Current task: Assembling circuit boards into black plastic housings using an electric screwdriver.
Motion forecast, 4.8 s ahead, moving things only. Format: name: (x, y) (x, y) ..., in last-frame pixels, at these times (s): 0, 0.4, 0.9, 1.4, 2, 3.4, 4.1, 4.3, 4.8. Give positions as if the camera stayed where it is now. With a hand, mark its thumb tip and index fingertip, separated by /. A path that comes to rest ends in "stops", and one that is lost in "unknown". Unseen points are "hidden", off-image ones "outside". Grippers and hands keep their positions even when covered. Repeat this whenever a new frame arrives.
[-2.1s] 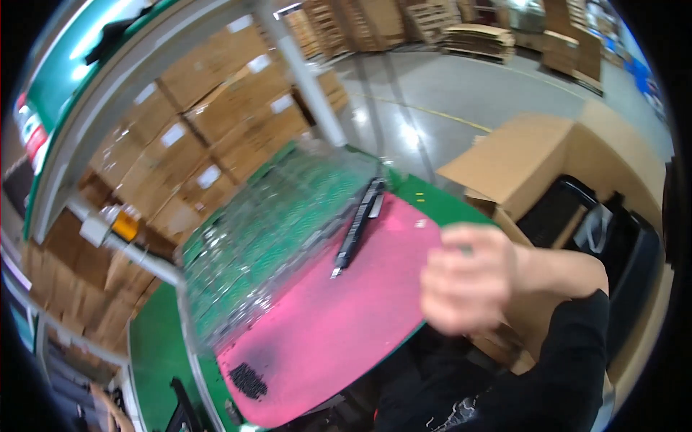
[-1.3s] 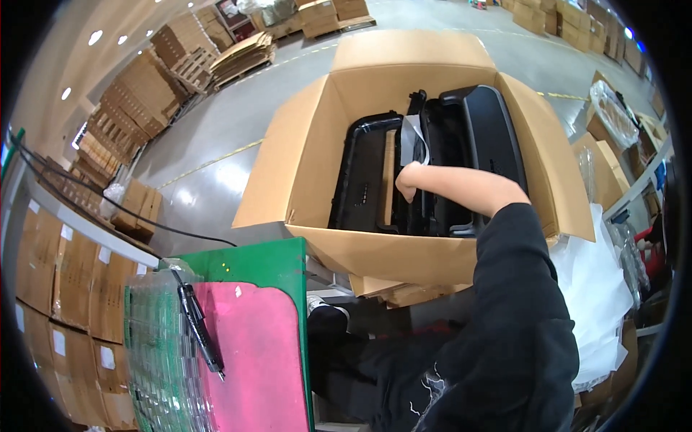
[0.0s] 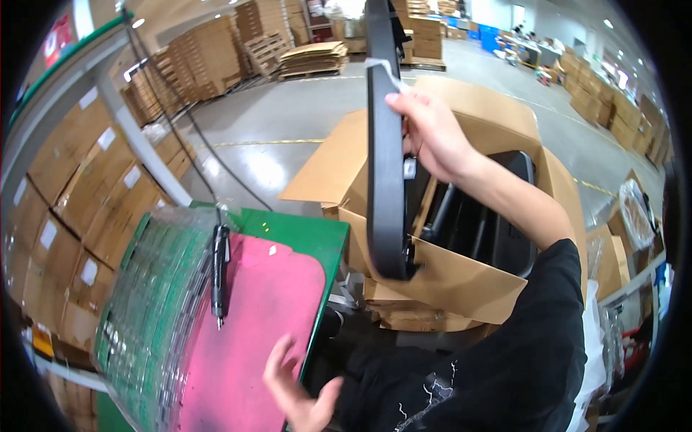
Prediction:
black plastic housing: (387, 140) (303, 258) (284, 323) (264, 343) (275, 363) stops
green circuit board: hidden hidden hidden hidden (104, 323) (285, 415) (244, 374) stops
white foam strip: (387, 71) (275, 190) (444, 131) (374, 215) hidden hidden hidden hidden hidden
left hand: (343, 378)/(283, 345) (355, 365)/(316, 339) outside/(282, 417) (226, 416)/(194, 405) (227, 384)/(219, 390) outside/(296, 417) (266, 406)/(234, 383) stops
right hand: (387, 100)/(389, 113) (302, 167)/(307, 192) (449, 164)/(452, 158) (313, 190)/(308, 181) (125, 349)/(113, 339) (299, 386)/(284, 386) (280, 359)/(244, 343) stops

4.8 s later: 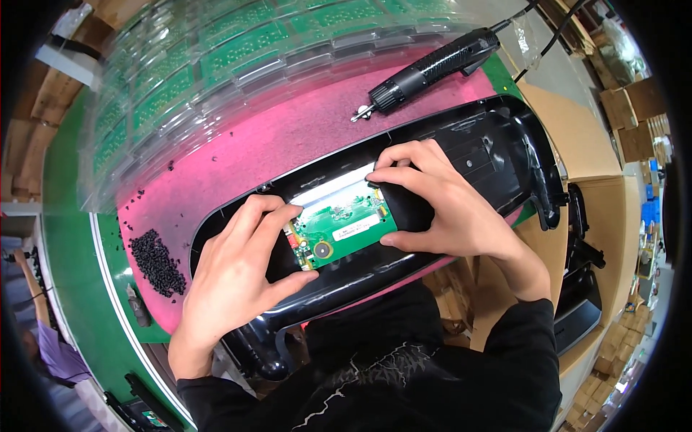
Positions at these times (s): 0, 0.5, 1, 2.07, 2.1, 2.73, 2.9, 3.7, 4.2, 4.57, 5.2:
black electric screwdriver: (435, 70) (435, 70) (448, 67) (455, 102) (453, 111) (486, 322) (476, 338) (445, 358) (463, 332) (485, 286) (519, 272)
green circuit board: (341, 222) (341, 222) (332, 234) stops
bunch of small black screws: hidden hidden (142, 191) (225, 205) (242, 218) (288, 249) (289, 249) (291, 248) (292, 252) (290, 240) hidden
left hand: (300, 278)/(292, 212) (315, 270)/(302, 209) (138, 190)/(133, 189) (196, 202)/(188, 196) (220, 218)/(209, 211) (274, 252)/(259, 223) (273, 252)/(257, 223) (281, 250)/(273, 221) (278, 250)/(277, 226) (287, 252)/(276, 223) (248, 217)/(248, 217)
right hand: (393, 237)/(376, 179) (406, 233)/(383, 172) (490, 55)/(487, 24) (537, 24)/outside (554, 41)/outside unknown

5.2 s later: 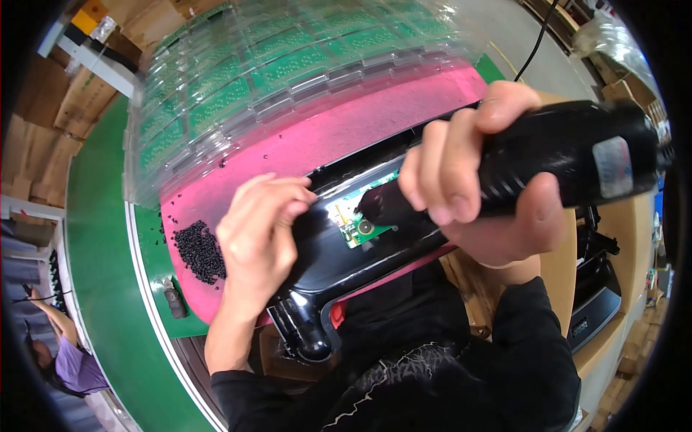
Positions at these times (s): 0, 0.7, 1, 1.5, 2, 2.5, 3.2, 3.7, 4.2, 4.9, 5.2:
black electric screwdriver: (508, 164) (502, 111) (505, 103) (508, 152) (502, 210) (503, 218) (448, 123) (423, 103) (490, 147) (494, 200) (486, 167)
left hand: (303, 198)/(304, 196) (344, 232)/(329, 229) (348, 246)/(336, 240) (347, 239)/(340, 232) (345, 242)/(339, 227) (348, 241)/(337, 224) (324, 206)/(310, 210) (330, 211)/(317, 212) (341, 226)/(330, 215) (349, 245)/(342, 232) (336, 219)/(324, 217)
right hand: (583, 194)/(494, 90) (452, 116)/(435, 86) (424, 126)/(420, 101) (473, 173)/(441, 110) (608, 293)/(567, 155) (587, 326)/(552, 186) (339, 197)/(335, 137) (309, 197)/(307, 142) (601, 174)/(425, 83) (553, 333)/(434, 158) (385, 248)/(374, 175)

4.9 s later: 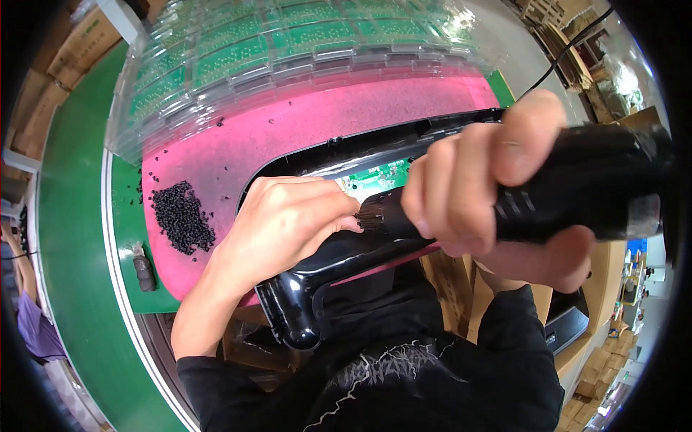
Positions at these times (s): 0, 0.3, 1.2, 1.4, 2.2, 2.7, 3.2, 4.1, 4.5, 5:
black electric screwdriver: (514, 194) (496, 168) (513, 185) (512, 169) (535, 144) (532, 140) (452, 82) (459, 83) stops
green circuit board: (378, 189) (378, 189) (378, 189) (378, 189) (378, 189) (378, 189) (381, 208) hidden hidden hidden
white foam strip: hidden hidden hidden hidden hidden hidden hidden (499, 236) (498, 250) (591, 284)
white foam strip: hidden hidden hidden hidden hidden hidden hidden (536, 277) (536, 277) (571, 272)
left hand: (353, 225)/(348, 211) (344, 196)/(330, 192) (346, 203)/(340, 197) (343, 203)/(342, 191) (334, 225)/(343, 179) (331, 201)/(337, 173) (307, 178)/(297, 165) (232, 215)/(188, 166) (255, 227)/(214, 193) (295, 222)/(265, 195)
right hand: (608, 282)/(525, 129) (438, 217)/(422, 146) (584, 259)/(474, 113) (651, 249)/(544, 89) (527, 162)/(489, 120) (525, 161)/(481, 117) (523, 94)/(507, 82) (508, 225)/(525, 235) (494, 236)/(492, 236) (623, 283)/(620, 274)

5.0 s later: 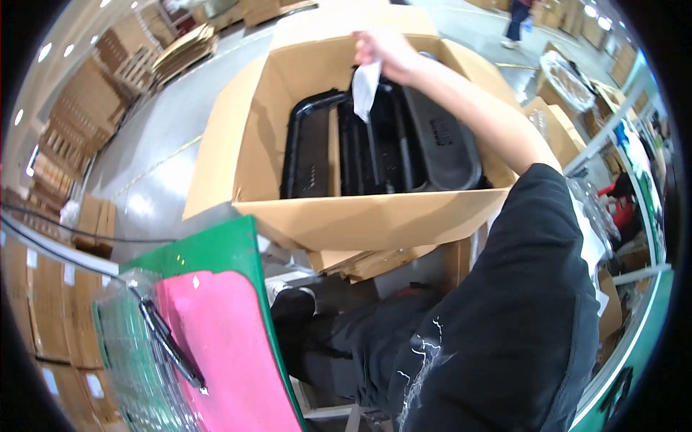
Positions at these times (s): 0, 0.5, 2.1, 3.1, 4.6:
black plastic housing: (365, 146) (365, 146) (380, 100) (239, 406) (251, 400)
green circuit board: hidden hidden hidden (103, 367) (222, 407)
left hand: outside (301, 394)/(281, 391) (331, 409)/(320, 409) outside/(230, 428) outside
right hand: (357, 30)/(347, 39) (565, 275)/(577, 266) (380, 85)/(381, 89) (127, 354)/(112, 353) outside

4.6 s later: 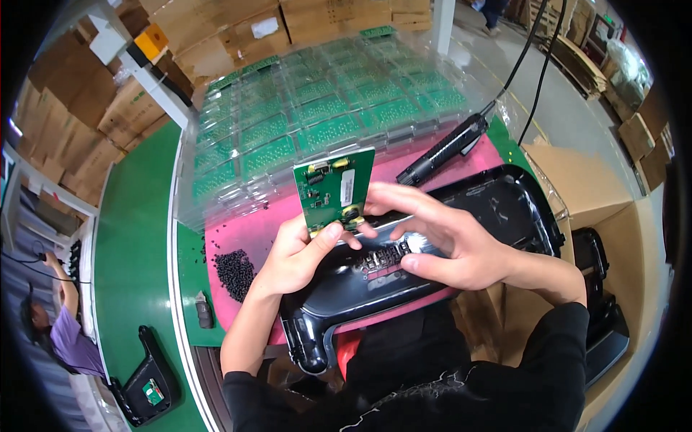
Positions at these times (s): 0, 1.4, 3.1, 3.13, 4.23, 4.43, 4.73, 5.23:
green circuit board: (334, 192) (383, 281) (383, 264) (383, 264) (393, 263) (406, 259) (414, 253) (402, 257)
left hand: (338, 227)/(362, 203) (345, 270)/(354, 244) (352, 293)/(351, 247) (349, 292)/(350, 245) (354, 291)/(353, 241) (359, 287)/(356, 241) (362, 287)/(357, 241) (357, 290)/(351, 245)
right hand: (406, 264)/(378, 187) (421, 280)/(414, 284) (422, 272)/(414, 228) (421, 271)/(413, 227) (424, 267)/(413, 226) (430, 267)/(417, 223) (433, 267)/(417, 222) (427, 269)/(415, 222)

